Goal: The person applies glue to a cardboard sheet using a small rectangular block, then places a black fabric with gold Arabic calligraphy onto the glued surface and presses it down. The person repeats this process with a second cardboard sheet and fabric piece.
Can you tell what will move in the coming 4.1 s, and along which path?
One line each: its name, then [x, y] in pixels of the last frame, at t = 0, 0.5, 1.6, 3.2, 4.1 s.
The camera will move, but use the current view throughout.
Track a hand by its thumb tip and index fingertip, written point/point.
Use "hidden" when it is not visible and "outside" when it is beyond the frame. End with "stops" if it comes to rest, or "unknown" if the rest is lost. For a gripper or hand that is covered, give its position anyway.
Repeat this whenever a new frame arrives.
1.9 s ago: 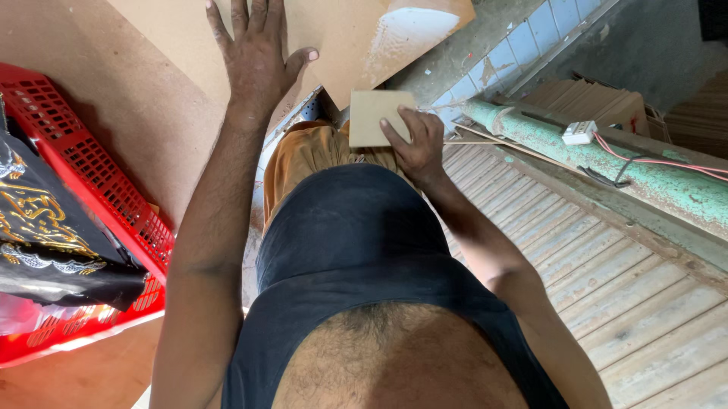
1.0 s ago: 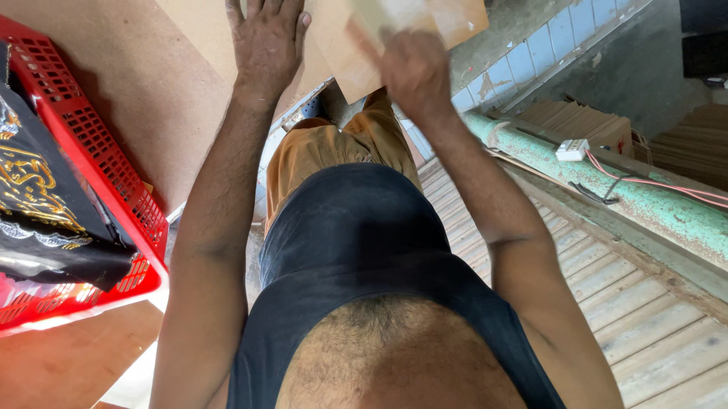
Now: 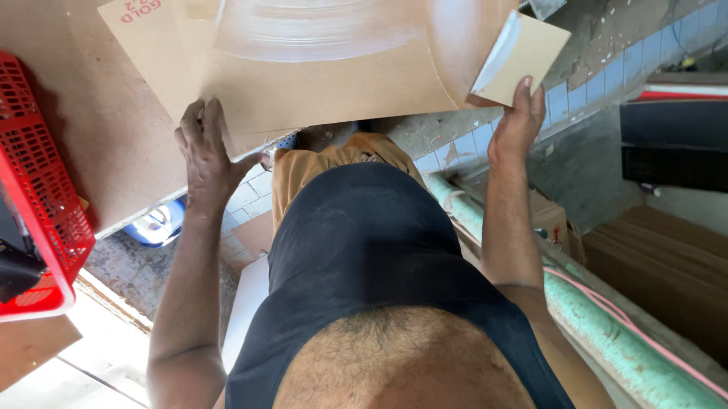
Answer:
small rectangular glue spreader card: [521, 59] [471, 33] [546, 15] hidden [358, 91]
glue-coated cardboard sheet: [318, 51] [285, 65] [307, 58] [377, 41] [375, 38]
left hand: [264, 162]/[210, 104] [238, 170]/[187, 149] [245, 169]/[197, 145] [263, 56]/[260, 54] [236, 48]/[231, 48]
right hand: [529, 81]/[523, 66] [491, 46]/[478, 37] [567, 28]/[550, 29] [426, 18]/[426, 26] [375, 109]/[367, 103]

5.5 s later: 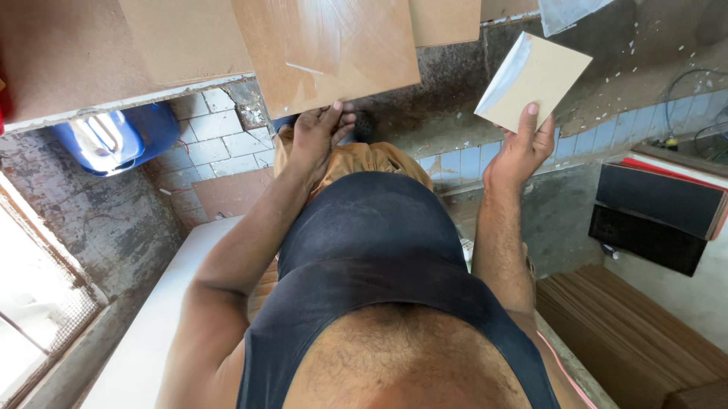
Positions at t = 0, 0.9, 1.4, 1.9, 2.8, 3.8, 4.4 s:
small rectangular glue spreader card: [533, 84] [375, 102] [363, 46] [397, 76] [503, 42] [555, 16] outside
glue-coated cardboard sheet: [326, 40] [358, 27] [367, 27] [376, 26] [319, 19] outside outside
left hand: [336, 103]/[344, 103] outside unknown
right hand: [536, 107]/[530, 96] [388, 108]/[376, 95] [363, 74]/[362, 62] [407, 84]/[398, 71] [503, 60]/[496, 40] [568, 37]/[558, 23] outside

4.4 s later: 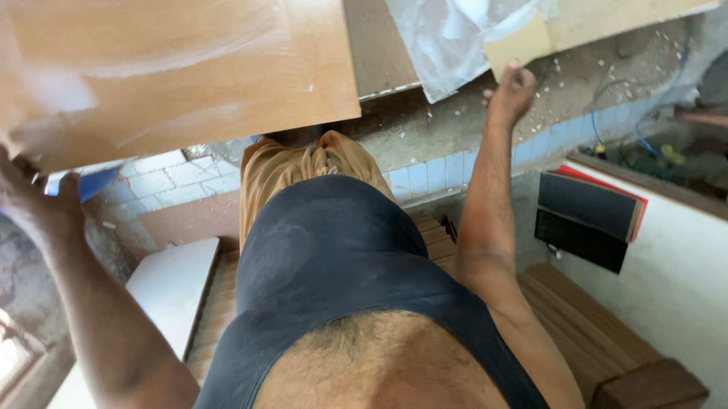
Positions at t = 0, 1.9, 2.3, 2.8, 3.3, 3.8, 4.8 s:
small rectangular glue spreader card: [518, 45] [551, 41] stops
glue-coated cardboard sheet: [176, 66] [259, 49] stops
black fabric with gold Arabic calligraphy: hidden hidden outside outside outside [257, 163] [253, 127]
right hand: [514, 63]/[523, 70] [86, 152]/[80, 135] outside outside [57, 265]/[84, 210] [435, 150]/[439, 137] [421, 93]/[420, 91]

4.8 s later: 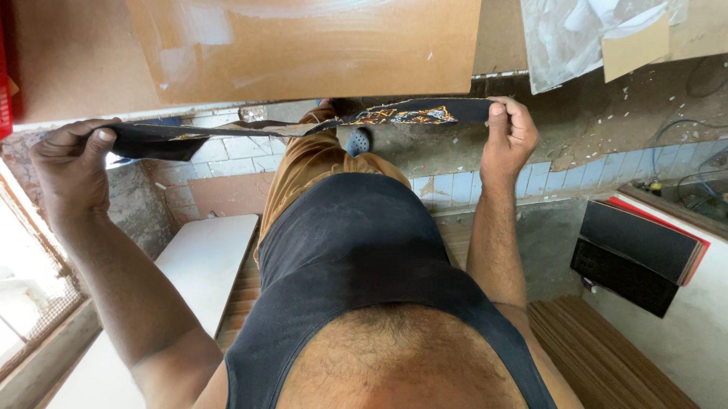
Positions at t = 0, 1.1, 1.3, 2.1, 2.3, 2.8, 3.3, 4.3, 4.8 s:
black fabric with gold Arabic calligraphy: [301, 123] [309, 11] [315, 20] [310, 25] [313, 26] [315, 27] [300, 29] [326, 38] [314, 21]
left hand: [116, 134]/[107, 123] outside outside [150, 91]/[147, 96] [155, 92]/[151, 98] [155, 100]/[153, 103] [155, 107]/[146, 102] outside/[122, 13] outside
right hand: [496, 105]/[493, 102] outside outside [467, 102]/[477, 106] [469, 102]/[476, 104] [470, 100]/[474, 102] [469, 97]/[473, 99] [471, 100]/[477, 102] outside

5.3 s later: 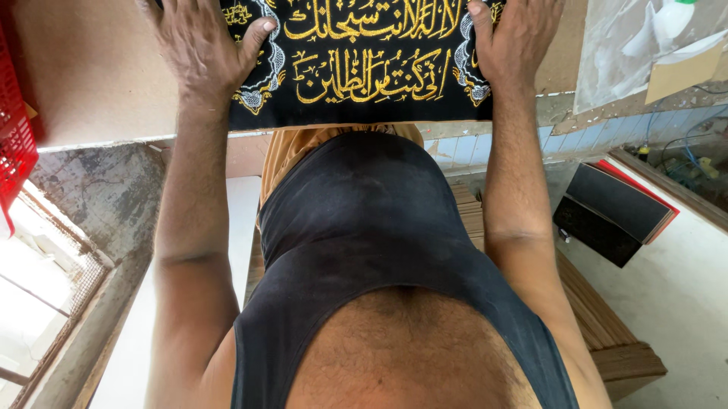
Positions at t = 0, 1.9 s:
left hand: [270, 31]/outside [273, 16]/outside
right hand: [476, 11]/outside [404, 36]/outside

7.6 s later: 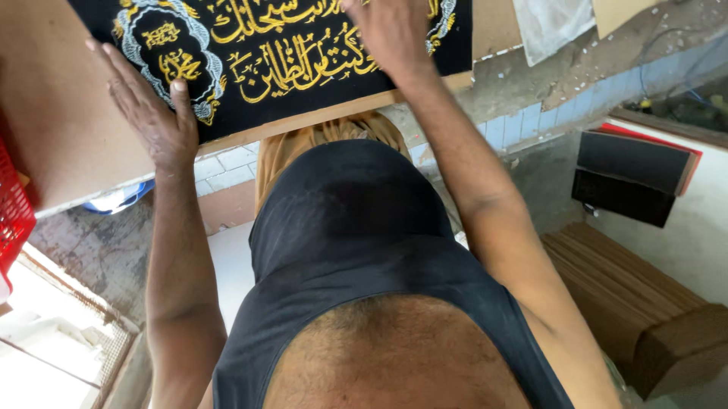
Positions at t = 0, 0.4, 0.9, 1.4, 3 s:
black fabric with gold Arabic calligraphy: [284, 40] [293, 33] [282, 34] [265, 15] hidden
left hand: [174, 87]/[108, 54] [185, 86]/[118, 55] [148, 107]/[84, 81] [240, 150]/[227, 144] unknown

